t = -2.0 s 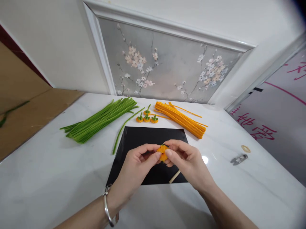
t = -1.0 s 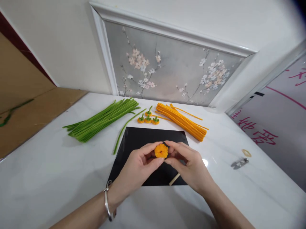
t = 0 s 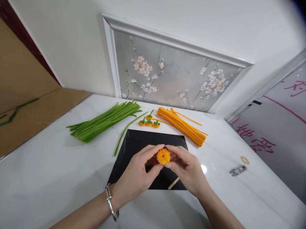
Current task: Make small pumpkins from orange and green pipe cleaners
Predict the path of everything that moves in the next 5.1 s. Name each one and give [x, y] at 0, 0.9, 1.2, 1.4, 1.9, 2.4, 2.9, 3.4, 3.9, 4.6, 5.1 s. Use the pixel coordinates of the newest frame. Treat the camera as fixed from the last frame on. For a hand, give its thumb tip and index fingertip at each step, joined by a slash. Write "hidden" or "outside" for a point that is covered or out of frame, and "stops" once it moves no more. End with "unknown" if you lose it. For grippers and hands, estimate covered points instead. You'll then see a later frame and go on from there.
small orange pipe-cleaner pumpkin with green stem: [164, 156] [150, 141] [150, 148] [150, 149] [150, 150] [152, 152] [152, 150] [154, 155] stops
left hand: [161, 162]/[168, 147] [151, 139]/[150, 138] [151, 140]/[155, 144] [154, 147]/[155, 145] [154, 150]/[156, 144] [151, 147]/[156, 143] [151, 151]/[155, 143] [153, 155]/[158, 144] [150, 162]/[154, 155] [148, 162]/[154, 156] [145, 168]/[154, 158]
right hand: [167, 162]/[165, 147] [159, 152]/[155, 154] [161, 147]/[157, 152] [160, 147]/[155, 149] [155, 147]/[154, 155] [155, 146]/[157, 153] [157, 152]/[156, 155] [159, 154]/[159, 160] [161, 156]/[161, 160] [160, 155]/[160, 161] [162, 158]/[162, 163]

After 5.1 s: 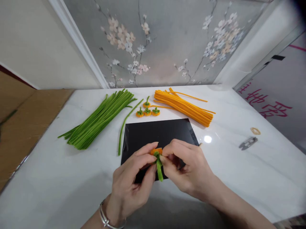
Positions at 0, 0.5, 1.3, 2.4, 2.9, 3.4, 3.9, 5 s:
small orange pipe-cleaner pumpkin with green stem: [157, 155] [156, 156] [158, 159] [149, 150] [151, 132] [131, 106] [132, 111] [133, 105]
left hand: [150, 168]/[157, 161] [150, 167]/[160, 162] [153, 166]/[159, 163] [145, 156]/[150, 151] [138, 152]/[138, 137] [143, 161]/[154, 152] [143, 164]/[155, 155] [152, 146]/[156, 140]
right hand: [165, 159]/[167, 166] [162, 159]/[166, 165] [160, 156]/[166, 160] [156, 150]/[161, 158] [158, 143]/[158, 144] [139, 98]/[137, 102] [136, 105]/[136, 108] [211, 151]/[200, 154]

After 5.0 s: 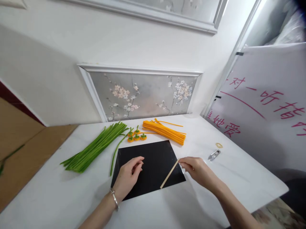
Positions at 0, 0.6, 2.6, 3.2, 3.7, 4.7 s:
pair of orange pipe cleaners: hidden hidden [167, 119] [162, 143] [155, 166] [140, 168]
left hand: [142, 163]/[145, 159] [152, 155]/[150, 167] unknown
right hand: [183, 162]/[178, 167] [168, 135]/[164, 138] [170, 122]/[168, 123] [162, 139]/[163, 148] [154, 162]/[156, 168] [167, 127]/[164, 123]

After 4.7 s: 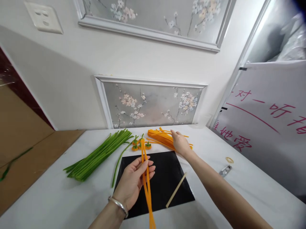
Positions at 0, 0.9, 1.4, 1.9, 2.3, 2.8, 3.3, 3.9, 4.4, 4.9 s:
pair of orange pipe cleaners: [146, 178] [152, 185] [154, 173] [161, 177] [156, 173] [156, 176] [158, 175] [156, 176] [154, 172] [155, 171]
single orange pipe cleaner: [173, 137] [174, 152] stops
thin wooden stick: [176, 190] [176, 190] [176, 190] [176, 190] [176, 190] [185, 197] [191, 197] [183, 185] [176, 173] [176, 173]
left hand: [149, 162]/[149, 157] [157, 169]/[157, 168] [158, 170]/[161, 175] [167, 176]/[165, 172] [159, 168]/[157, 169] [156, 168]/[159, 172] [158, 169]/[161, 171] [156, 170]/[158, 178] [155, 170]/[155, 172] [156, 172]/[156, 172]
right hand: [174, 136]/[170, 131] [150, 162]/[149, 163] [163, 160]/[166, 167] [164, 166]/[162, 171] [169, 173]/[165, 176] [187, 179]/[181, 181] [181, 175]/[173, 175] [162, 168]/[161, 169] [159, 173]/[156, 177] [158, 172]/[158, 177]

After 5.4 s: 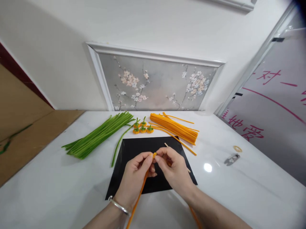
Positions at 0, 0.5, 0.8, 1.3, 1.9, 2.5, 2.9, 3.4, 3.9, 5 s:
pair of orange pipe cleaners: [154, 156] [154, 157] [154, 156] [153, 159] [149, 163] [151, 161] [148, 169] [149, 166] [155, 167] [155, 164]
left hand: [155, 156]/[156, 159] [155, 155]/[157, 160] [156, 156]/[157, 162] [156, 157]/[156, 162] [154, 158]/[157, 161] [155, 163]/[156, 166] [156, 169]/[155, 171] [154, 167]/[154, 171] [156, 168]/[159, 172] [158, 161]/[157, 169]
right hand: [158, 157]/[156, 158] [158, 158]/[154, 154] [157, 158]/[152, 156] [160, 158]/[150, 157] [161, 162]/[151, 158] [162, 162]/[149, 156] [158, 169]/[149, 165] [159, 168]/[151, 162] [159, 167]/[157, 169] [160, 163]/[158, 167]

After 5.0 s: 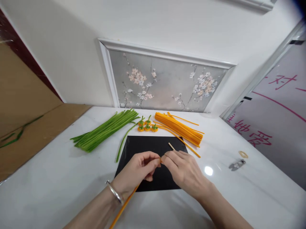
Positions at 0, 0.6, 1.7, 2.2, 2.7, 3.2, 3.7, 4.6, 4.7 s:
left hand: [163, 159]/[162, 167] [163, 164]/[158, 173] [159, 165]/[157, 172] [156, 162]/[157, 167] [160, 156]/[163, 172] [161, 163]/[160, 175] [154, 160]/[155, 171] [155, 166]/[162, 164] [155, 165]/[161, 164]
right hand: [166, 161]/[163, 164] [165, 164]/[162, 168] [166, 163]/[159, 162] [169, 161]/[165, 167] [169, 157]/[162, 163] [168, 159]/[163, 165] [163, 162]/[157, 162] [163, 164]/[169, 171] [163, 164]/[168, 171]

